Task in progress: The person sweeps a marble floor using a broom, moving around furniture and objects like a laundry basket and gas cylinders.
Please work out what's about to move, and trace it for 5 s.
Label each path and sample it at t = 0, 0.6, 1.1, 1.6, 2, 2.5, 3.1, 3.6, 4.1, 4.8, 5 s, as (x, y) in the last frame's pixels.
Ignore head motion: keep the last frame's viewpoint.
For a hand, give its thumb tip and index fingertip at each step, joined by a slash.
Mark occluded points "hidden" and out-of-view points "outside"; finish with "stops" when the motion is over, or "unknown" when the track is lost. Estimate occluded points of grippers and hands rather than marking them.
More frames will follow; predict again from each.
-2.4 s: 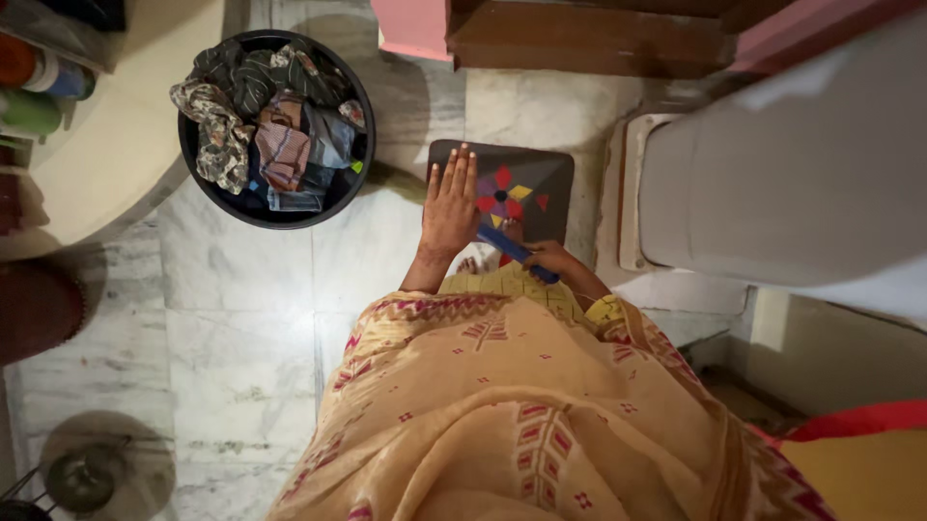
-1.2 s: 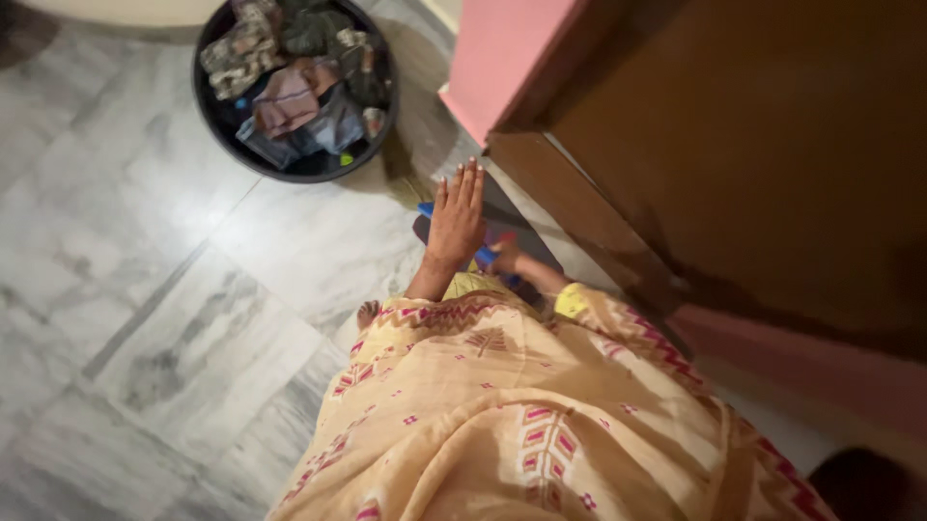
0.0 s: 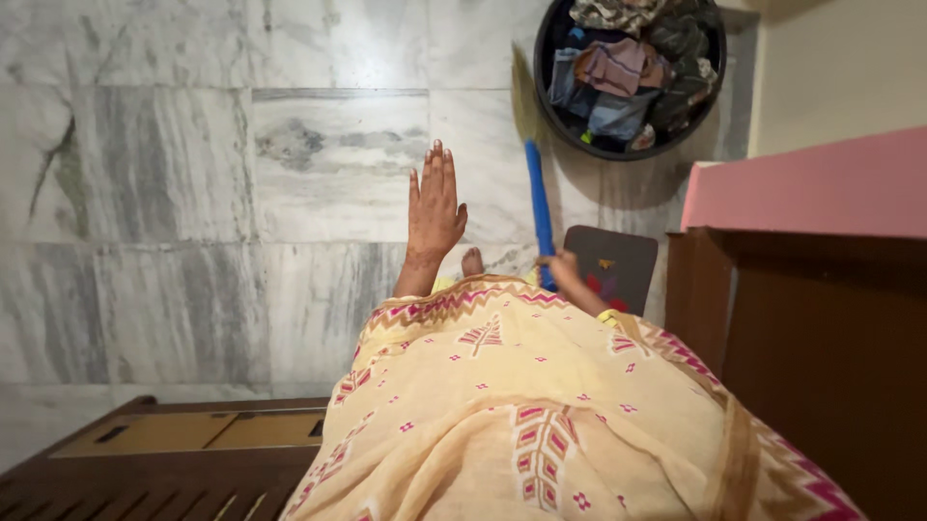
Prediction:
grass broom with blue handle: (533, 156) (436, 121) (466, 189) (406, 95) (495, 162) (375, 203) (480, 144) (402, 216) (446, 96) (395, 120) (376, 45)
left hand: (462, 208)/(444, 154) (404, 222)/(392, 174) (387, 206)/(360, 163) (377, 229)/(347, 188) (369, 262)/(337, 223) (370, 266)/(337, 237) (381, 260)/(347, 223) (367, 268)/(335, 234) (376, 246)/(346, 208) (392, 176)/(355, 136) (403, 142)/(367, 103)
right hand: (536, 262)/(536, 245) (494, 183)/(490, 173) (484, 233)/(486, 231) (471, 180)/(466, 177) (512, 260)/(517, 256) (405, 242)/(408, 242) (520, 256)/(526, 261) (435, 279)/(439, 291) (495, 222)/(502, 216) (457, 188)/(459, 189) (477, 160)/(479, 149)

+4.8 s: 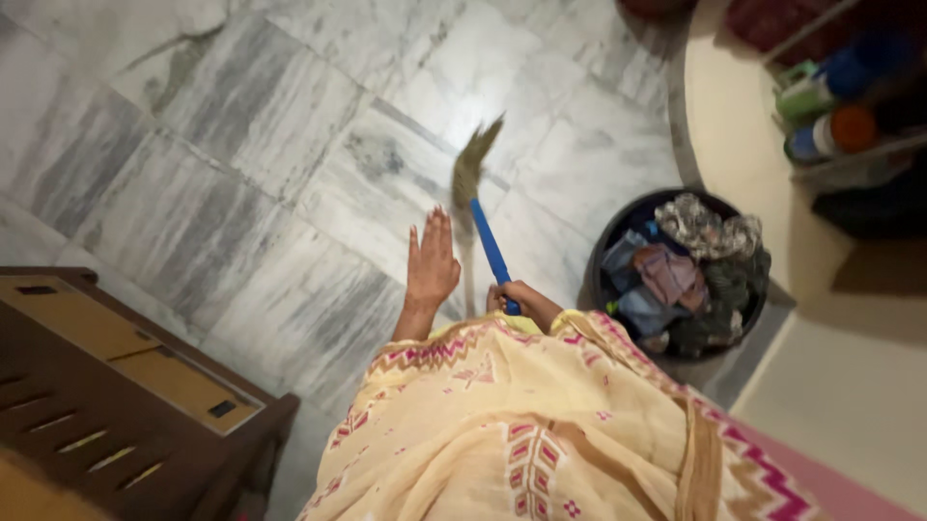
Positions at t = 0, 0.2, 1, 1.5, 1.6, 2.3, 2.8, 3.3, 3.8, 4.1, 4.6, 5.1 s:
grass broom with blue handle: (477, 210) (501, 149) (503, 172) (554, 115) (596, 126) (475, 107) (532, 75) (651, 157) (579, 60) (651, 23) (623, 67) outside
left hand: (449, 259)/(442, 213) (475, 240)/(469, 196) (486, 225)/(470, 180) (485, 173)/(475, 122) (488, 158)/(475, 105) (455, 121)/(448, 67) (479, 99)/(490, 44) (536, 67)/(555, 10) (587, 53)/(598, 7) (597, 48)/outside (609, 38)/outside (602, 39)/outside
right hand: (489, 293)/(490, 295) (519, 281)/(527, 274) (523, 244)/(520, 254) (549, 246)/(560, 242) (559, 246)/(568, 248) (482, 189)/(486, 193) (550, 197)/(553, 199) (601, 199)/(599, 208) (606, 142)/(604, 137) (652, 145)/(667, 119) (620, 140)/(626, 128) (629, 107)/(631, 84)

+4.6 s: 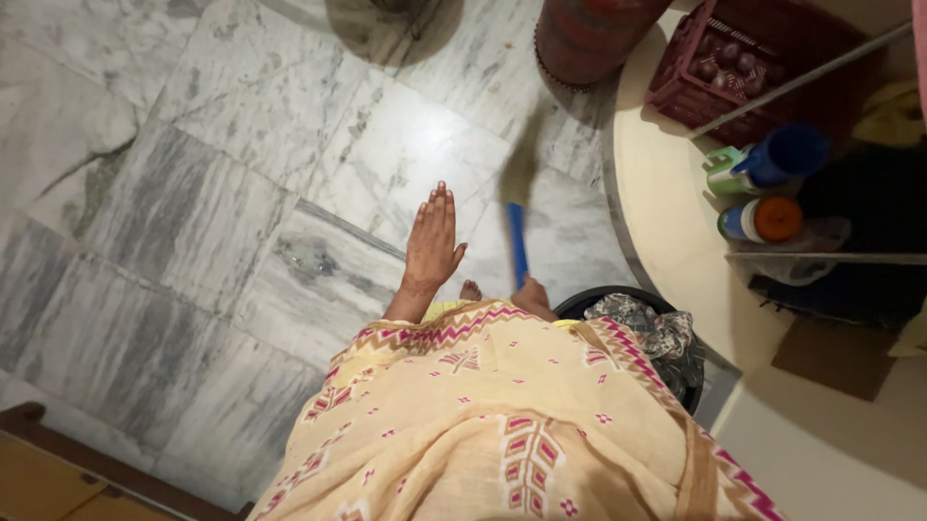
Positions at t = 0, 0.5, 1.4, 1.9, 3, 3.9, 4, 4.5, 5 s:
grass broom with blue handle: (516, 210) (465, 147) (477, 139) (529, 23) (590, 73) (530, 84) (503, 96) (453, 73) outside
left hand: (466, 245)/(447, 191) (461, 243)/(447, 185) (443, 129)/(431, 57) (467, 109)/(463, 34) (499, 120)/(510, 49) (455, 115)/(454, 50) (448, 111)/(446, 48) (433, 86)/(422, 20) (461, 31)/outside
right hand: (517, 292)/(525, 270) (519, 264)/(523, 233) (508, 219)/(507, 208) (562, 217)/(576, 171) (550, 261)/(574, 230) (521, 166)/(528, 156) (504, 168)/(510, 162) (529, 151)/(528, 130) (549, 31)/(550, 29)

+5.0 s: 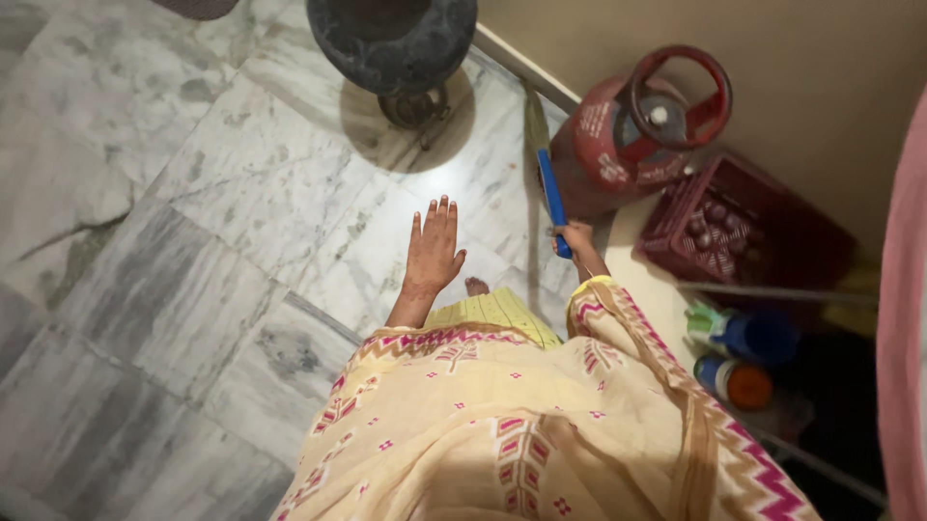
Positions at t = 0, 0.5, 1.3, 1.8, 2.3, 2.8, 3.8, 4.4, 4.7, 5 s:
grass broom with blue handle: (545, 161) (485, 210) (431, 197) (359, 259) (374, 232) (328, 306) (352, 261) (439, 255) (388, 224) (314, 216)
left hand: (463, 253)/(450, 203) (465, 252)/(437, 216) (404, 274)/(345, 252) (346, 337)/(296, 315) (330, 351)/(285, 327) (326, 349)/(279, 335) (402, 283)/(347, 281) (421, 323)/(369, 327) (425, 326)/(372, 331) (424, 332)/(376, 336)
right hand: (548, 228)/(550, 222) (525, 275)/(530, 266) (516, 250)/(516, 251) (368, 273)/(374, 274) (444, 307)/(439, 299) (338, 325)/(343, 328) (482, 244)/(452, 227) (477, 226)/(480, 223) (431, 213)/(434, 206) (411, 232)/(383, 216)

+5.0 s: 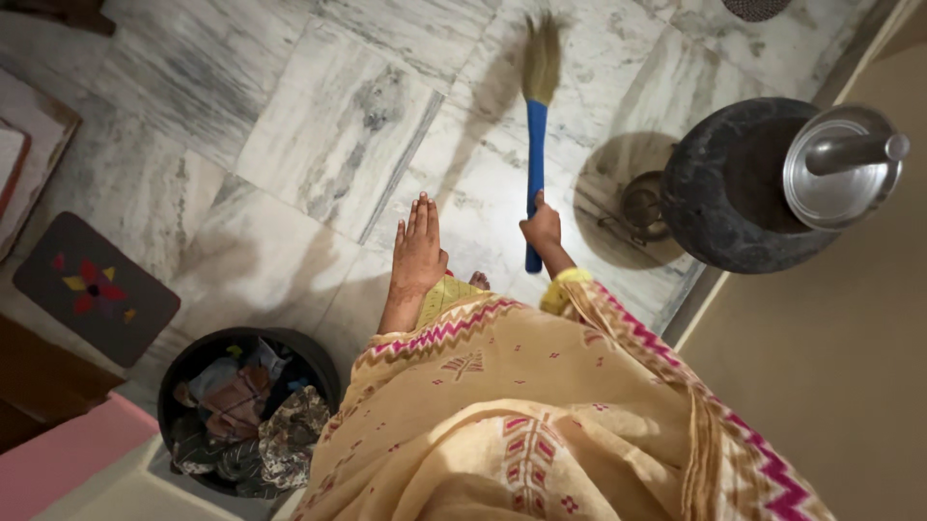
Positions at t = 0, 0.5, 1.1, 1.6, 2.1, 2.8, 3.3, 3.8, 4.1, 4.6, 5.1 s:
grass broom with blue handle: (537, 122) (416, 256) (488, 104) (387, 174) (471, 78) (423, 105) (449, 39) outside outside outside outside
left hand: (436, 250)/(428, 202) (411, 215)/(397, 162) (365, 212)/(354, 164) (370, 162)/(346, 108) (380, 114)/(354, 64) (407, 57)/(377, 7) (421, 38)/outside (424, 21)/outside outside outside outside
right hand: (527, 222)/(541, 192) (452, 280)/(443, 259) (491, 166)/(503, 153) (424, 216)/(420, 191) (504, 126)/(508, 125) (463, 127)/(446, 107) (503, 71)/(504, 74) (506, 6)/(511, 11) (449, 56)/(448, 45) (413, 17)/(417, 19) outside

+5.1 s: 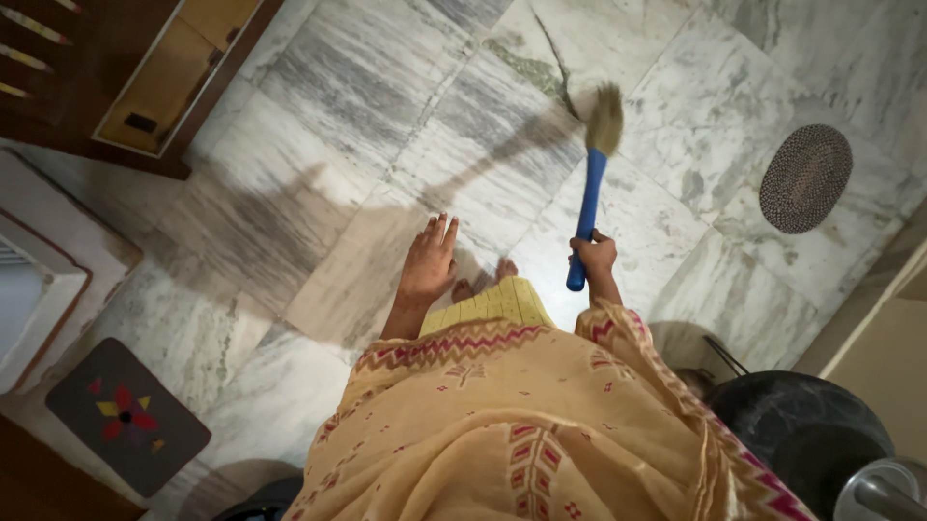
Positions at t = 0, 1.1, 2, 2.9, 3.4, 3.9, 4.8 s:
grass broom with blue handle: (595, 164) (549, 125) (436, 153) (462, 114) (299, 325) (351, 241) (304, 134)
left hand: (452, 260)/(453, 218) (475, 163)/(476, 116) (499, 115)/(501, 68) (393, 287)/(358, 255) (373, 346)/(335, 323) (346, 312)/(304, 286) (336, 192)/(297, 155)
right hand: (572, 241)/(586, 232) (572, 179)/(568, 185) (500, 204)/(494, 188) (500, 199)/(504, 171) (404, 320)/(381, 315) (422, 248)/(411, 241) (403, 184)/(392, 161)

